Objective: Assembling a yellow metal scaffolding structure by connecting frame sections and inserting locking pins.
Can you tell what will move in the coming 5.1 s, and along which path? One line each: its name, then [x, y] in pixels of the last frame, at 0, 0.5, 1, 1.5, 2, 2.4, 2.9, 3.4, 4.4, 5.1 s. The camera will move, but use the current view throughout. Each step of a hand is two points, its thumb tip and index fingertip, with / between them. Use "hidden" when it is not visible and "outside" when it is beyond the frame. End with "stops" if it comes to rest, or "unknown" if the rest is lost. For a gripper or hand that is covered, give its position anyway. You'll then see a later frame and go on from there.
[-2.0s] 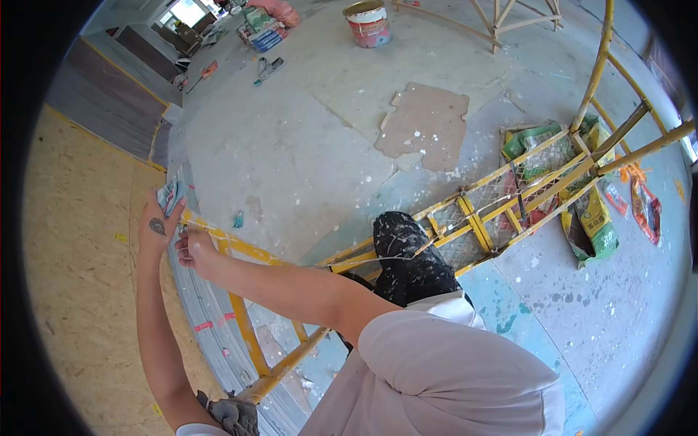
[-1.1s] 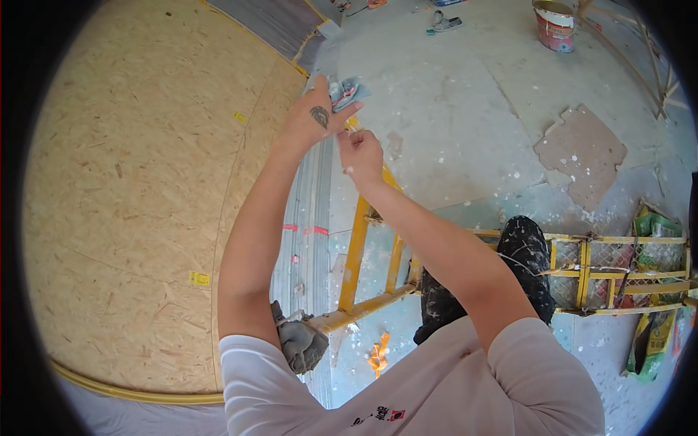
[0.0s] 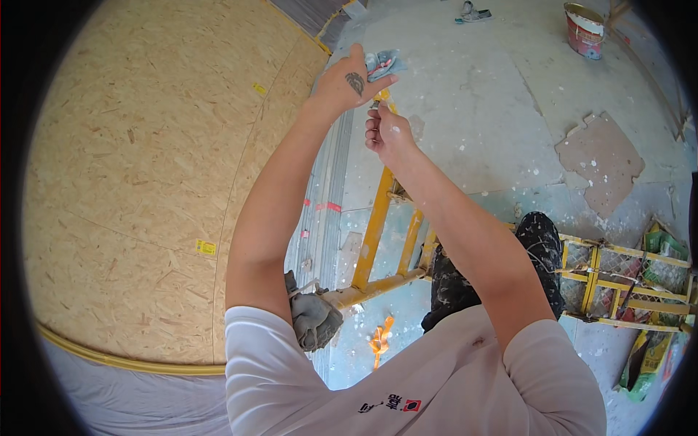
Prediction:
yellow scaffold leg frame with rag-wrapped feet: [371, 242] [371, 242] [371, 242] [371, 242] [371, 242] [375, 239] [371, 243] [358, 251] [366, 234] [362, 232]
left hand: [396, 81]/[356, 62] [382, 87]/[345, 71] [399, 80]/[361, 62] [391, 58]/[358, 63] [340, 89]/[327, 73] [271, 311]/[290, 262] [267, 325]/[293, 292] [269, 342]/[295, 317] [245, 308]/[261, 285] [242, 340]/[270, 314]
right hand: [381, 104]/[369, 113] [371, 109]/[357, 126] [386, 96]/[367, 105] [370, 104]/[385, 112] [370, 106]/[380, 120] [367, 102]/[372, 119] [384, 102]/[368, 110] [356, 108]/[379, 120] [366, 133]/[378, 147] [501, 315]/[470, 325]

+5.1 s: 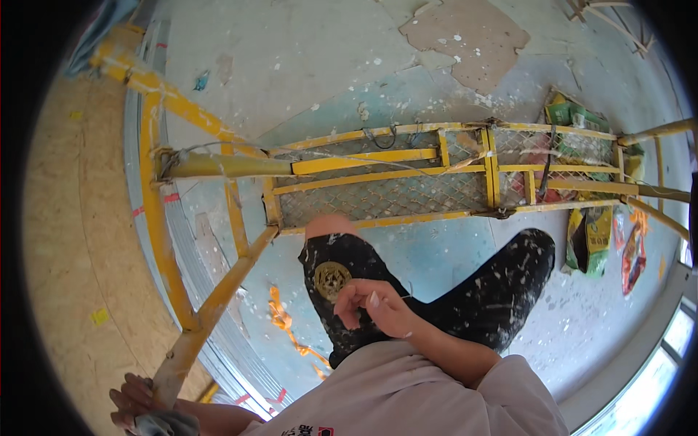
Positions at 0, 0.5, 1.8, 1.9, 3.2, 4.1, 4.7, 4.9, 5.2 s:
yellow scaffold leg frame with rag-wrapped feet: [161, 240] [451, 227] [497, 192] stops
left hand: outside/[128, 414] [496, 386]/[454, 352] [515, 218]/[519, 199] [526, 208]/[527, 190] [574, 259]/[577, 256] [574, 248]/[573, 245] [586, 227]/[588, 221] [593, 247]/[597, 241] [582, 263]/[587, 256]
right hand: [375, 294]/[339, 311] [557, 278]/[521, 299] [571, 258]/[576, 253] [571, 258]/[575, 255] [535, 261]/[531, 255] [530, 255]/[527, 240] [552, 250]/[554, 241] [550, 256]/[551, 254] [545, 261]/[547, 254]

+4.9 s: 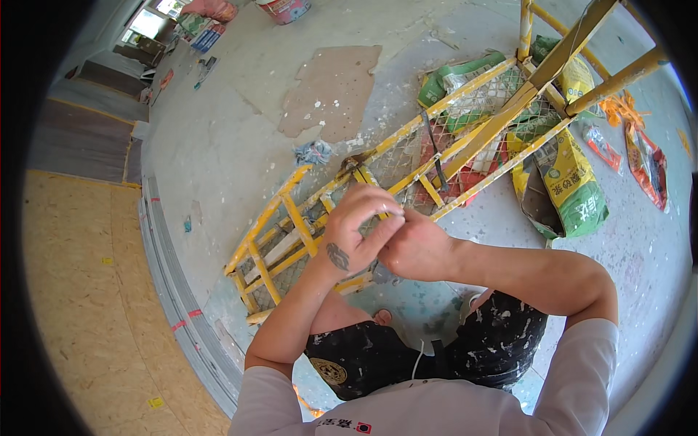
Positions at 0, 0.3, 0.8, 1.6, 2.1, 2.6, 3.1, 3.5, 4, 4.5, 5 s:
left hand: [397, 220]/[393, 211] [414, 246]/[406, 235] [419, 237]/[411, 224] [312, 305]/[319, 303] [308, 308]/[318, 308] [308, 309]/[316, 309] [309, 312]/[318, 313] [309, 313]/[319, 314] [306, 313]/[317, 314] [317, 304]/[329, 311] [320, 274]/[320, 288]
right hand: [394, 256]/[396, 252] [385, 264]/[376, 256] [388, 255]/[385, 251] [386, 269]/[392, 255] [389, 272]/[388, 255] [392, 271]/[388, 253] [402, 273]/[410, 257] [399, 208]/[412, 204] [403, 207]/[418, 204] [419, 201]/[431, 197] [516, 138]/[517, 151]

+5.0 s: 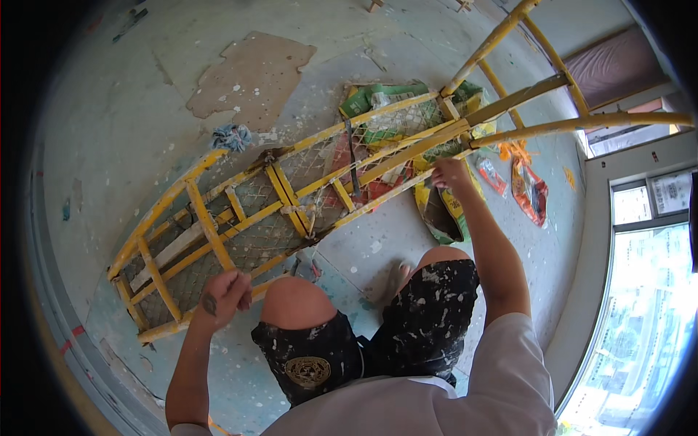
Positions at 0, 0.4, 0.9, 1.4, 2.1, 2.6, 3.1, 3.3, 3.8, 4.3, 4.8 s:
left hand: [251, 275]/[250, 291] [294, 221]/[288, 232] [411, 159]/[399, 150] [441, 149]/[436, 136] [449, 152]/[437, 143] stops
right hand: [438, 160]/[435, 171] [462, 140]/[456, 151] [453, 142]/[449, 154] [454, 142]/[451, 154] [461, 145]/[458, 156] [461, 144]/[457, 154] [461, 143]/[455, 153] [465, 142]/[458, 152] [466, 143]/[460, 151] [459, 147]/[461, 154] [467, 142]/[463, 152]

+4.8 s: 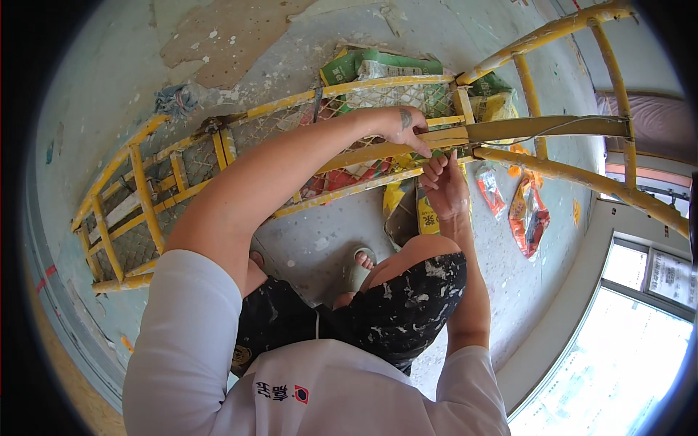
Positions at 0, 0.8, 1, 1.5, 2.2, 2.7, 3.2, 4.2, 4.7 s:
left hand: [430, 158]/[418, 141] [433, 153]/[419, 139] [432, 144]/[417, 136] [432, 143]/[415, 136] [430, 151]/[419, 135] [431, 152]/[422, 135] [430, 153]/[423, 136] [430, 144]/[419, 136] [432, 137]/[416, 134]

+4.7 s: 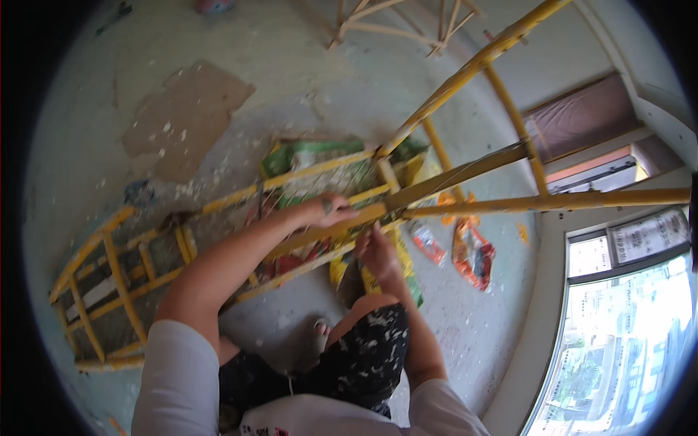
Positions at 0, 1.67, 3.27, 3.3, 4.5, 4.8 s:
small metal locking pin: hidden hidden [519, 64] [519, 66] [528, 80] [531, 88]
left hand: [356, 214]/[343, 214] [303, 138]/[296, 146] [521, 64]/[518, 57] [523, 64]/[519, 58] [533, 78]/[525, 73] [531, 78]/[525, 75]

